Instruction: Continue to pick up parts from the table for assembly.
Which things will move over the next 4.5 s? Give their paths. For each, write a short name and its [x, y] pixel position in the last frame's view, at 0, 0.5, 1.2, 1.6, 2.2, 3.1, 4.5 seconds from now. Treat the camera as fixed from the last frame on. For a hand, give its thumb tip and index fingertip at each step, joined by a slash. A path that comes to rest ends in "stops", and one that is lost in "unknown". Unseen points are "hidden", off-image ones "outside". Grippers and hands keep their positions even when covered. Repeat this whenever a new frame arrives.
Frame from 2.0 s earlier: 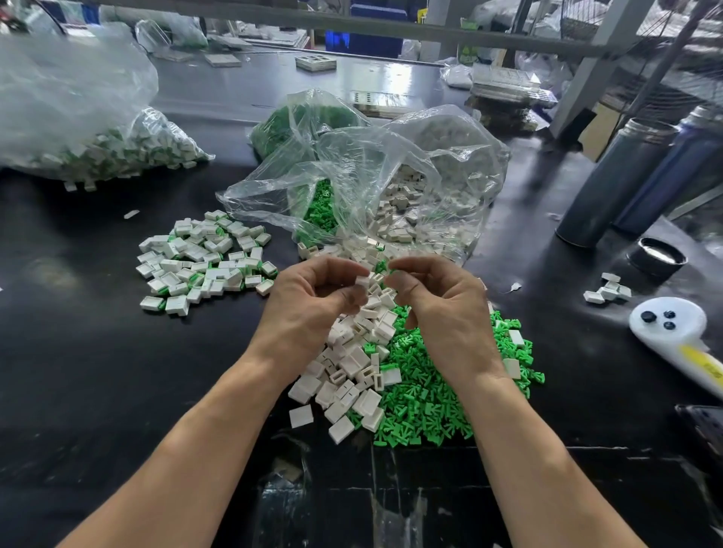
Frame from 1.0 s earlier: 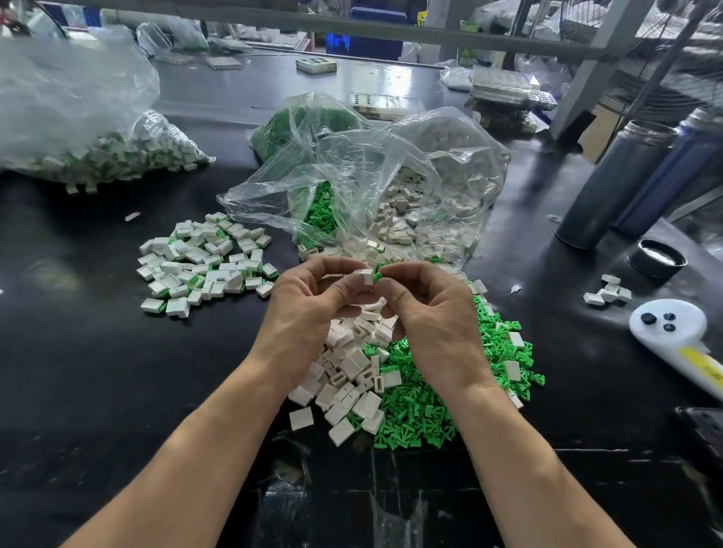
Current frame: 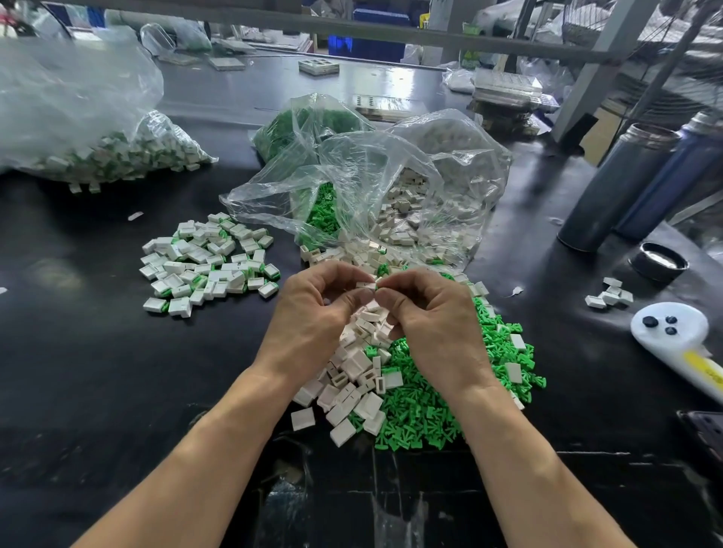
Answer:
white plastic housing: [366, 286] [368, 290] [368, 288] [368, 288] [371, 276] [393, 290] [368, 278]
green plastic clip: hidden hidden [380, 290] [377, 290] [386, 276] [406, 288] [377, 274]
left hand: [372, 291]/[373, 283] [366, 298]/[373, 289] [371, 294]/[373, 288] [370, 295]/[373, 288] [376, 280]/[374, 272] [403, 298]/[402, 288] [376, 285]/[370, 270]
right hand: [377, 293]/[376, 287] [378, 296]/[376, 291] [388, 296]/[380, 287] [384, 296]/[377, 288] [418, 252]/[383, 272] [413, 250]/[364, 288] [381, 279]/[378, 277]

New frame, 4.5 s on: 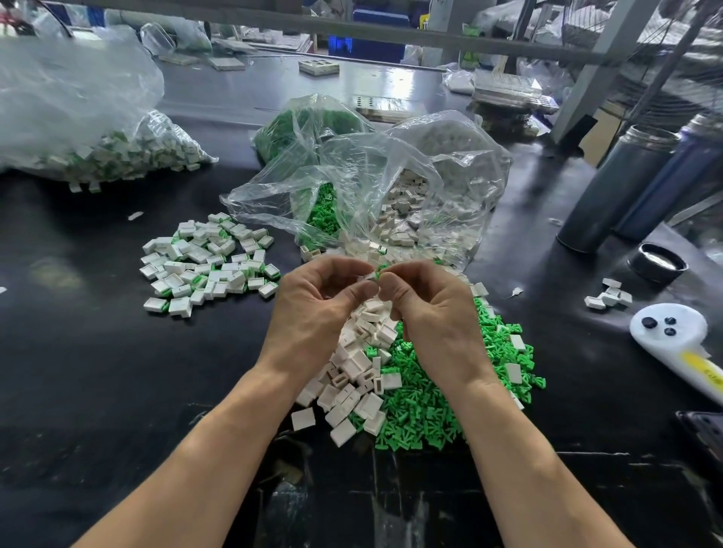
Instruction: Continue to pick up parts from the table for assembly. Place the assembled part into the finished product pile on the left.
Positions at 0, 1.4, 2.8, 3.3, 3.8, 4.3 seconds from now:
white plastic housing: [368, 278] [259, 281] hidden hidden hidden hidden
white plastic housing: hidden [335, 292] [366, 286] [372, 286] [368, 283] [370, 290]
left hand: [377, 286]/[370, 271] [340, 292]/[328, 278] [379, 299]/[373, 274] [382, 298]/[380, 274] [380, 296]/[378, 270] [385, 301]/[377, 284]
right hand: [381, 279]/[379, 278] [403, 301]/[405, 299] [392, 287]/[387, 276] [394, 284]/[388, 264] [397, 275]/[396, 273] [385, 280]/[386, 281]

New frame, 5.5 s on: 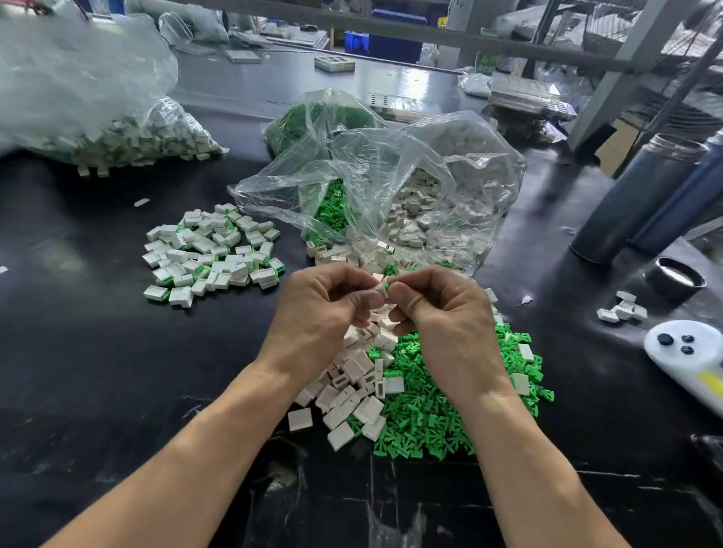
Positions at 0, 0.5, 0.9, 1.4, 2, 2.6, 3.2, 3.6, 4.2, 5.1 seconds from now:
white plastic housing: [381, 288] [379, 290] [376, 290] [383, 276] [405, 290] [407, 289] [410, 288] [409, 287] [385, 275] [335, 278]
green plastic clip: [387, 284] [390, 280] [392, 278] [394, 274] [417, 289] [417, 287] [418, 285] [408, 280] [392, 272] hidden
left hand: [378, 298]/[380, 290] [369, 298]/[375, 292] [369, 298]/[375, 293] [381, 289]/[385, 285] [412, 301]/[409, 293] [406, 303]/[409, 294] [415, 297]/[413, 291] [413, 295]/[412, 290] [393, 285]/[389, 276] [335, 279]/[333, 273]
right hand: [392, 291]/[389, 291] [388, 290]/[387, 292] [385, 295]/[385, 300] [407, 268]/[390, 276] [425, 255]/[378, 287] [422, 261]/[378, 303] [424, 264]/[378, 272] [425, 265]/[378, 285] [404, 264]/[396, 271] [422, 269]/[416, 287]

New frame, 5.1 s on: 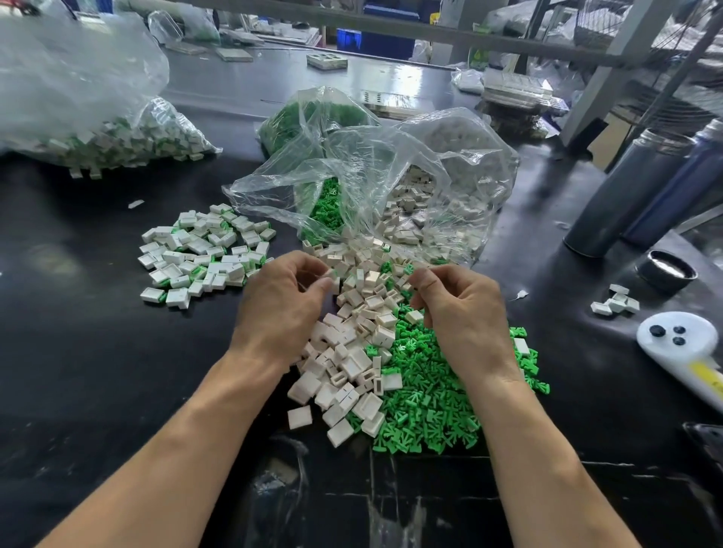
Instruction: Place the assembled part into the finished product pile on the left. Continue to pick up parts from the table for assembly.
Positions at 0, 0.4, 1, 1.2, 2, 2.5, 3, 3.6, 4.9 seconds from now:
white plastic housing: [332, 277] [271, 266] hidden hidden hidden hidden hidden hidden hidden
white plastic housing: hidden hidden hidden hidden [342, 296] [347, 283] [368, 274] [363, 272] [374, 270]
left hand: [332, 278]/[329, 272] [274, 259]/[266, 256] [295, 259]/[291, 257] [340, 290]/[348, 272] [343, 293]/[343, 291] [347, 281]/[347, 278] [367, 283]/[369, 269] [371, 282]/[372, 268] [371, 275]/[370, 269]
right hand: [418, 266]/[412, 284] [427, 274]/[425, 291] [402, 298]/[413, 298] [400, 304]/[406, 288] [402, 302]/[411, 293] [417, 279]/[419, 282] [397, 277]/[395, 261] [394, 276]/[390, 256] [388, 278]/[387, 261]

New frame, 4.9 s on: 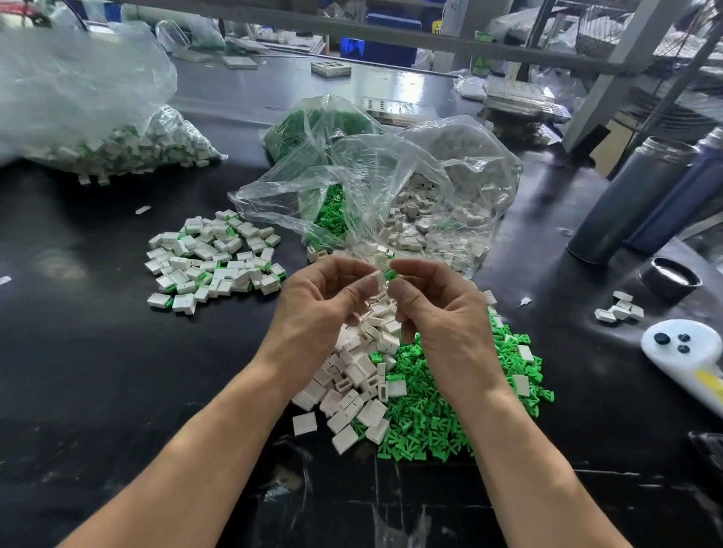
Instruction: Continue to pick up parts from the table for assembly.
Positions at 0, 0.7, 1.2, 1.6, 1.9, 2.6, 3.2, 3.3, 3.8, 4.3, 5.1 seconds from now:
white plastic housing: [378, 277] [377, 282] [379, 283] [373, 286] [373, 290] [376, 285] [378, 275] [381, 275] [405, 290] [408, 290] [388, 277]
green plastic clip: [390, 273] [384, 283] [387, 284] [381, 290] [381, 292] [385, 284] [388, 277] [392, 276] [417, 289] [417, 286] [398, 275]
left hand: [376, 282]/[375, 276] [373, 287]/[374, 277] [373, 290]/[375, 280] [373, 293]/[378, 286] [371, 297]/[378, 289] [373, 293]/[379, 287] [377, 281]/[380, 273] [381, 279]/[383, 270] [412, 301]/[409, 289] [419, 295]/[414, 289] [398, 287]/[393, 274]
right hand: [392, 285]/[392, 268] [388, 289]/[386, 280] [393, 288]/[389, 288] [387, 293]/[385, 291] [389, 296]/[384, 291] [390, 290]/[383, 288] [406, 270]/[388, 279] [420, 257]/[384, 284] [422, 262]/[374, 287] [435, 264]/[383, 284] [428, 253]/[400, 284]

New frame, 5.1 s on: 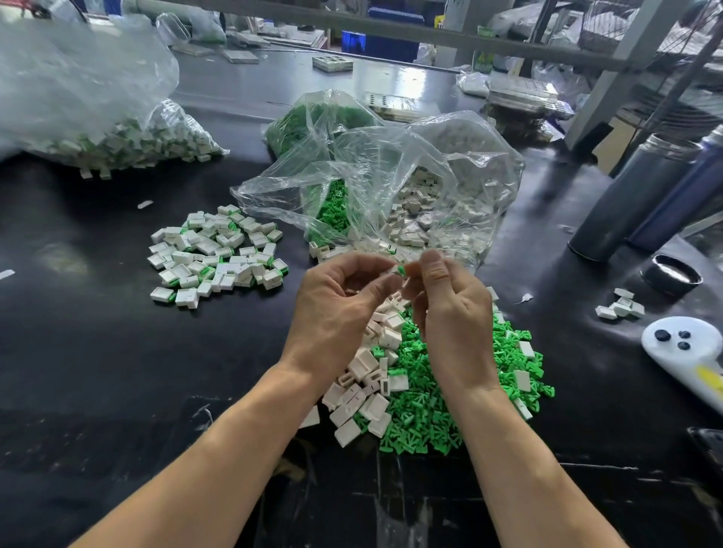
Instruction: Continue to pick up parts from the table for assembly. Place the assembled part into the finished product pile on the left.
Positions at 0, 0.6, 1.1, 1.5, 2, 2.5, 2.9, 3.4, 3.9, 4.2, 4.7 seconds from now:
white plastic housing: [391, 272] [387, 284] [286, 272] [277, 265] hidden hidden hidden hidden hidden hidden hidden
green plastic clip: [401, 270] [337, 270] [295, 270] [269, 263] hidden hidden hidden hidden hidden hidden hidden
white plastic housing: hidden hidden hidden hidden hidden hidden hidden [351, 309] [348, 279] [358, 281] [358, 273]
left hand: [401, 282]/[396, 269] [398, 291]/[388, 277] [298, 266]/[289, 260] [285, 266]/[265, 258] [321, 272]/[313, 274] [351, 312]/[337, 318] [351, 313]/[339, 312] [351, 304]/[350, 305] [351, 280]/[349, 279] [357, 282]/[355, 277] [357, 280]/[359, 266]
right hand: [432, 249]/[403, 279] [402, 272]/[397, 284] [411, 270]/[408, 285] [425, 271]/[423, 284] [422, 299]/[424, 303] [400, 324]/[405, 318] [401, 316]/[405, 317] [402, 313]/[405, 314] [406, 313]/[407, 314] [410, 310]/[412, 314] [410, 296]/[413, 301]

